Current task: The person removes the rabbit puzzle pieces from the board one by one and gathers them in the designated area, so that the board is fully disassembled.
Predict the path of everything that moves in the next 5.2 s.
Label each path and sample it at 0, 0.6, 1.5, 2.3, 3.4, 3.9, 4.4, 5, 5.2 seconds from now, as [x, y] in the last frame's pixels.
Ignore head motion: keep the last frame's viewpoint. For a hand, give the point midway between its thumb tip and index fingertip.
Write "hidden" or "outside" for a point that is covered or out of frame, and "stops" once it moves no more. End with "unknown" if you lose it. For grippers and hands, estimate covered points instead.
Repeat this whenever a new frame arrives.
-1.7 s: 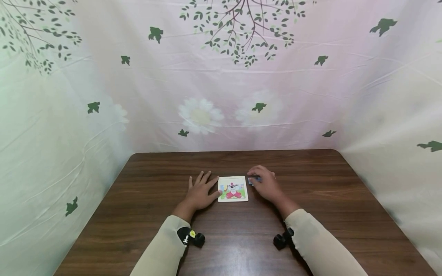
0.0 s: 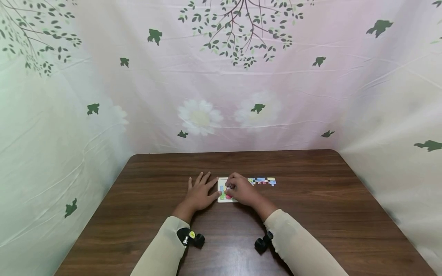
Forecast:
light blue and white puzzle piece: [222, 189] [222, 189] [223, 188] [222, 188] [223, 186] [226, 185] [240, 185] [249, 187] [251, 187]
right hand: [228, 191] [229, 192] [228, 191] [228, 191] [229, 188] [233, 187] [246, 188] [254, 189] [256, 190]

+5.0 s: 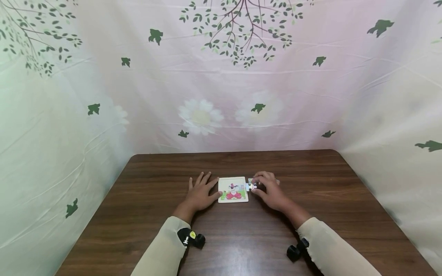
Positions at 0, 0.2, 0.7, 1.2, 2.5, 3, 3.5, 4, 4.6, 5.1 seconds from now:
right hand: [255, 189] [257, 190] [258, 190] [259, 192] [259, 192] [259, 191] [255, 189] [249, 188] [237, 190] [235, 190]

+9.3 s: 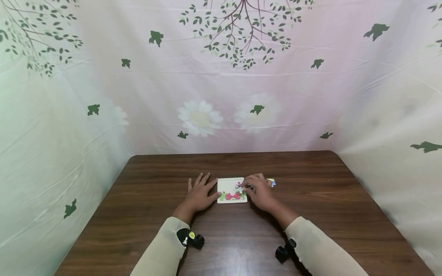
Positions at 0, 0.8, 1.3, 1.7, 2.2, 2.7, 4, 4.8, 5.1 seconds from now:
rabbit face puzzle piece: [240, 186] [252, 186] [260, 185] [261, 186] [262, 187] [262, 188] [261, 190] hidden hidden
right hand: [245, 190] [257, 191] [266, 190] [268, 191] [269, 191] [269, 192] [269, 193] [251, 191] [247, 190]

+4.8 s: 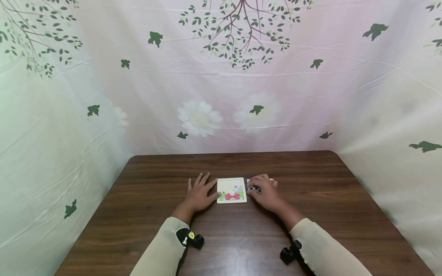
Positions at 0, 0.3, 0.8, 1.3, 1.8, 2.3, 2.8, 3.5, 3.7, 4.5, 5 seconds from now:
pale blue and green puzzle piece: [240, 189] [240, 189] [240, 189] [240, 189] [240, 189] [240, 189] [241, 188] [263, 186] [267, 187] [271, 188] [272, 189]
right hand: [251, 191] [246, 191] [242, 190] [242, 191] [243, 191] [242, 191] [244, 190] [266, 189] [270, 190] [277, 191] [278, 191]

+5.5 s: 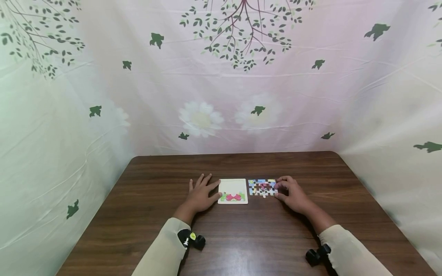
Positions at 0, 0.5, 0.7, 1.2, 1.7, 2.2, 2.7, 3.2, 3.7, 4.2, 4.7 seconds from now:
right hand: [279, 194] [278, 193] [276, 192] [270, 190] [252, 191] [234, 196] [229, 198] stops

